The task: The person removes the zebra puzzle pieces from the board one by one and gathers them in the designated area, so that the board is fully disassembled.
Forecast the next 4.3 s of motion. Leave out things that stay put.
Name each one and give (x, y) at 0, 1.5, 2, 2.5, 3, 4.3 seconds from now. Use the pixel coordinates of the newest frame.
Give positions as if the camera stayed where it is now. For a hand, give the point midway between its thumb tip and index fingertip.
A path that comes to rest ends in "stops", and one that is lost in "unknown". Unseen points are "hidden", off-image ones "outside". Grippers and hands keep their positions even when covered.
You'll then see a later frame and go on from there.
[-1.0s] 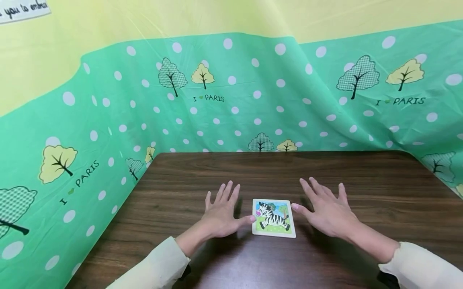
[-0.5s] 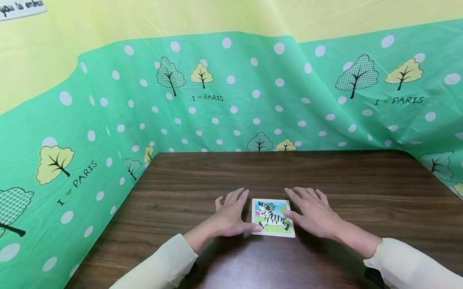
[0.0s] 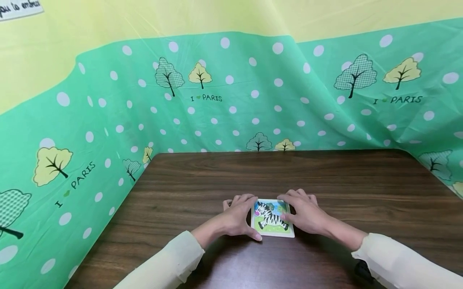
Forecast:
right hand: (287, 209) (289, 214) (291, 217) (290, 214) stops

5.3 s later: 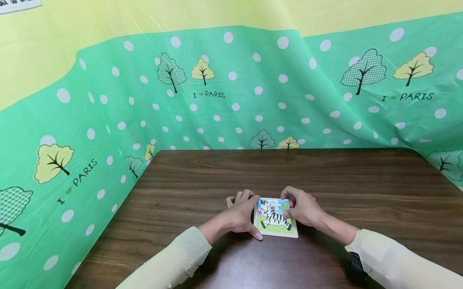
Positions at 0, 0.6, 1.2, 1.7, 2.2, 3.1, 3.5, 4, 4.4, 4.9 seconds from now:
blue and green corner puzzle piece: (284, 205) (283, 204) (284, 205) (285, 203) (284, 205) (289, 202) (319, 194) (333, 200) stops
right hand: (290, 208) (290, 208) (289, 208) (289, 208) (288, 209) (294, 205) (324, 195) (338, 201) (333, 195) (292, 203)

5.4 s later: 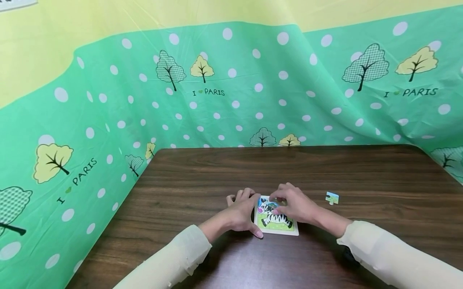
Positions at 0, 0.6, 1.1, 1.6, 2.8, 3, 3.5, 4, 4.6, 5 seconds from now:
puzzle piece with dark green tree: (272, 206) (273, 204) (282, 202) (326, 190) (355, 199) stops
right hand: (278, 208) (277, 210) (287, 204) (334, 191) (343, 190) (316, 192) (278, 205) (274, 205) stops

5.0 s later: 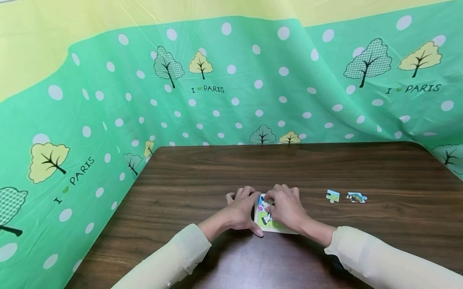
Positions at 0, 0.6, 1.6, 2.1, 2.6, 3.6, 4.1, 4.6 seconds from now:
blue corner puzzle piece with zebra ears: (263, 201) (263, 201) (264, 200) (264, 200) (265, 199) (366, 184) (379, 193) hidden
right hand: (273, 206) (274, 209) (272, 205) (271, 204) (271, 201) (376, 185) (390, 195) (347, 190)

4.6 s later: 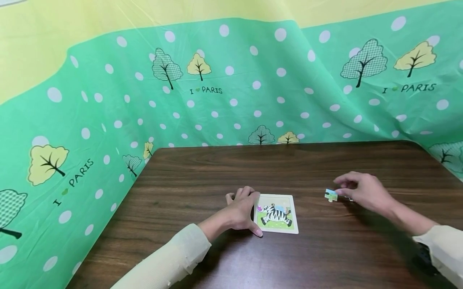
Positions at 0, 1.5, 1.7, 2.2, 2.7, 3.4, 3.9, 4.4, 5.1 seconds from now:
puzzle piece with zebra rump and tail: (285, 211) (285, 210) (285, 210) (285, 210) (287, 210) (323, 211) stops
right hand: (344, 189) (292, 213) (291, 214) (291, 214) (294, 214) (331, 213) (330, 216) (288, 208) (279, 213)

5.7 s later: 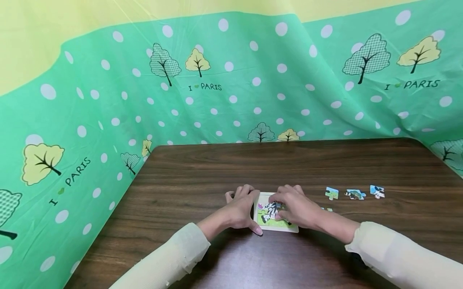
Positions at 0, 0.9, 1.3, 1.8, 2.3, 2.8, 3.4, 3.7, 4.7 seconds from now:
puzzle piece with black and white stripes: (273, 209) (340, 205) (351, 212) stops
puzzle piece with pink zebra nose: (263, 208) (263, 208) (263, 208) (263, 208) (263, 208) (264, 207) (264, 207) (266, 206) (371, 208)
right hand: (279, 212) (345, 206) (357, 212) (318, 197) (273, 210) (270, 215) (270, 214) (272, 211) (377, 211)

